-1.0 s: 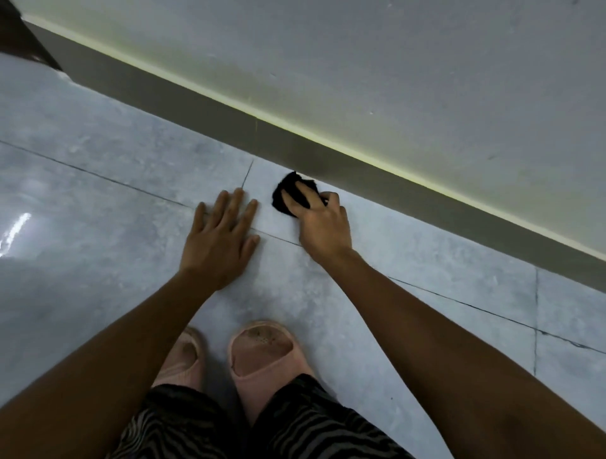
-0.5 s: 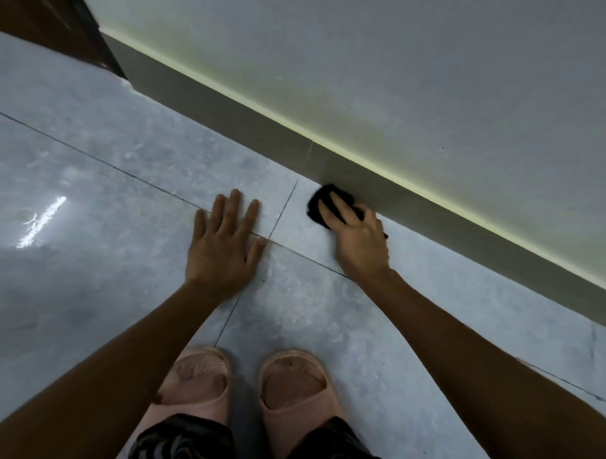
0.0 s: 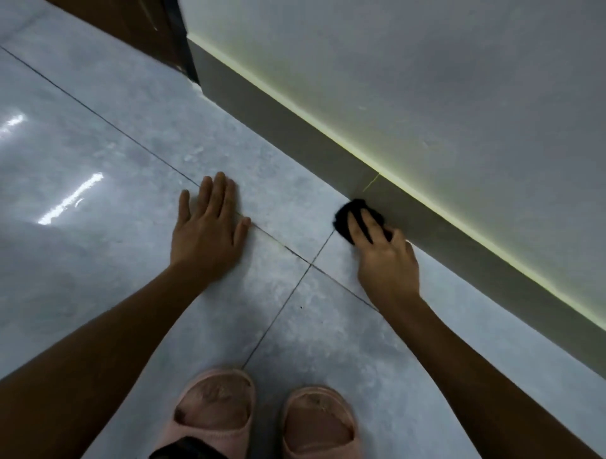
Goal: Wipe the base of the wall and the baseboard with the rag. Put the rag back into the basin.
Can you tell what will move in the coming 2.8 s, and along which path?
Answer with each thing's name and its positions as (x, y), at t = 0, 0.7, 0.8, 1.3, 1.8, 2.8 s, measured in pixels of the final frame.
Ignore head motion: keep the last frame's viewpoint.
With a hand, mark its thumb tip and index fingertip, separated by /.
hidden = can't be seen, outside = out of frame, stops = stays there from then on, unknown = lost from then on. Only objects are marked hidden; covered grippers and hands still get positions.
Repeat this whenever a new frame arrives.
black rag: (360, 222) (235, 135) (227, 133) (171, 86) hidden outside
left hand: (249, 216)/(228, 176) (240, 216)/(230, 179) (216, 200)/(211, 168) (128, 24)/(175, 45) unknown
right hand: (371, 257)/(355, 219) (237, 147)/(226, 113) (232, 142)/(216, 111) (177, 115)/outside unknown

